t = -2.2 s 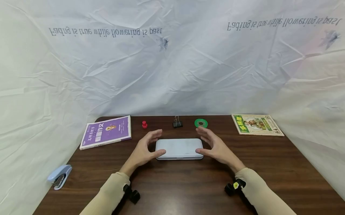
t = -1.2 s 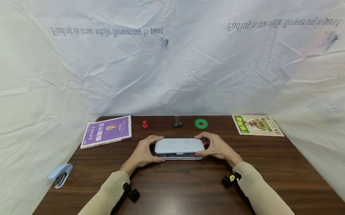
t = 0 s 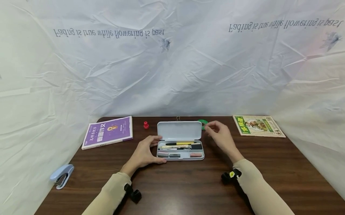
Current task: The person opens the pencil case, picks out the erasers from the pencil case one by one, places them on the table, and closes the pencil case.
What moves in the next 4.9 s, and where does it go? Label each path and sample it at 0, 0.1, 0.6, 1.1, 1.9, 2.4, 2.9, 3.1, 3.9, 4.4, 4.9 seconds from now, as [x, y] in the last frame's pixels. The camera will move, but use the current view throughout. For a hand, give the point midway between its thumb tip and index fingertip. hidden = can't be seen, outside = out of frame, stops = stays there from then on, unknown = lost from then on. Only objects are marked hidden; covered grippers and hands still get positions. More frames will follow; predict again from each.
black eraser: [197, 147] [197, 147] [197, 147] [198, 146] [215, 133] [236, 135] [236, 144] stops
right hand: [206, 128] [207, 128] [198, 146] [197, 149] [215, 135] [237, 137] [237, 147] [235, 143] [197, 139] [195, 146] [196, 148]

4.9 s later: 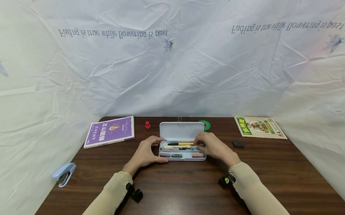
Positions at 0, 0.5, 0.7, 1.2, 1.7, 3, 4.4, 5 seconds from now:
small white eraser: [198, 145] [209, 135] [221, 132] [240, 144] [242, 153] stops
pink eraser: [197, 155] [197, 155] [197, 155] [197, 155] [197, 155] [197, 155] [221, 136] [222, 144]
right hand: [197, 148] [209, 137] [221, 135] [241, 147] [243, 155] [201, 146] [222, 137] [222, 147]

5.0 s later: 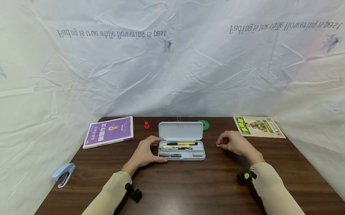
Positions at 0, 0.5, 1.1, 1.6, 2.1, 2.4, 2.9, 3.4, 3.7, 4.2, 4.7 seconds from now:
pale green eraser: [197, 155] [197, 155] [197, 155] [197, 154] [206, 143] [221, 138] [223, 150] [223, 153] stops
right hand: [221, 147] [215, 136] [200, 148] [196, 157] [207, 144] [222, 141] [226, 152] [223, 153] [206, 140] [179, 145] [174, 157]

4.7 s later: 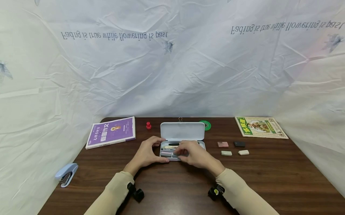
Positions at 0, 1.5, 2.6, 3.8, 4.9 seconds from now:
blue-gray eraser: [177, 155] [248, 154] [247, 163] stops
right hand: [176, 158] [250, 157] [248, 161] [183, 136] [179, 153]

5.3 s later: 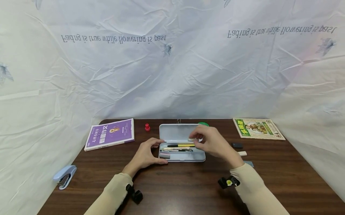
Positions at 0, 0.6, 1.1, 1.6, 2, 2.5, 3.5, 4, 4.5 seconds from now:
off-white rectangular eraser: [192, 140] [230, 139] [246, 157] [250, 173] [251, 176] stops
right hand: [193, 142] [233, 142] [249, 160] [252, 176] [252, 180] [241, 158] [172, 135] [163, 155] [162, 158]

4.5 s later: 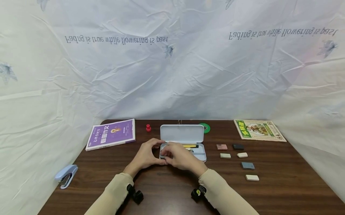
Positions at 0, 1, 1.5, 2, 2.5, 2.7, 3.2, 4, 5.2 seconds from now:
gray eraser: [164, 157] [208, 137] [228, 149] [228, 162] [229, 165] [229, 165] [229, 165] [229, 165] hidden
purple eraser: [165, 156] [165, 156] [165, 156] [165, 156] [165, 156] [165, 156] [165, 156] [165, 156] [183, 139]
right hand: [163, 158] [210, 139] [230, 152] [229, 165] [226, 163] [217, 150] [188, 132] [162, 155] [182, 140]

